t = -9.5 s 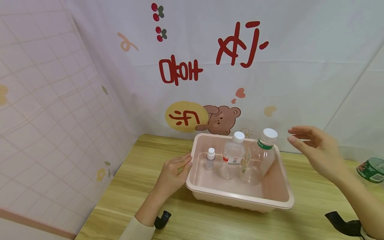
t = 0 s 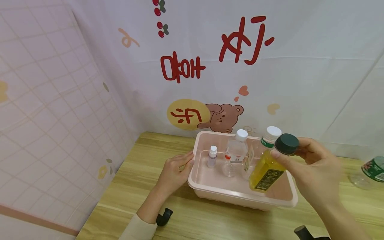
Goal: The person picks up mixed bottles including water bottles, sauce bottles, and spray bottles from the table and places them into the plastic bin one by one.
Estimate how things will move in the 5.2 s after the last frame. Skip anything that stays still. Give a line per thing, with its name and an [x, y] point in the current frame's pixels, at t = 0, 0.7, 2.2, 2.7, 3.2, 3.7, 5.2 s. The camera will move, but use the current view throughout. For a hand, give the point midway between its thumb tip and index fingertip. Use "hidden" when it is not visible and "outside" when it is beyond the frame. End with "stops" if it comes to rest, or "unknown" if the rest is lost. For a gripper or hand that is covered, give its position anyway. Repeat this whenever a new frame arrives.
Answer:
yellow oil bottle with dark green cap: [271, 167] [243, 164] [214, 170] stops
right hand: [280, 150] [246, 148] [212, 158] [211, 159] [210, 158] [211, 156] [270, 152]

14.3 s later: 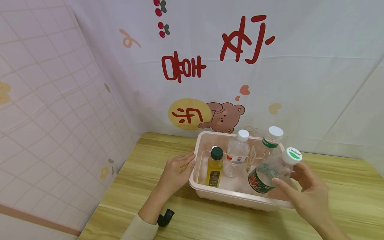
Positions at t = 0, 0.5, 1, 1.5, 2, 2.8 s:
clear water bottle with dark green label: [268, 175] [259, 177] [257, 178] stops
right hand: [282, 171] [267, 174] [263, 175] [261, 177] [261, 179] [268, 176]

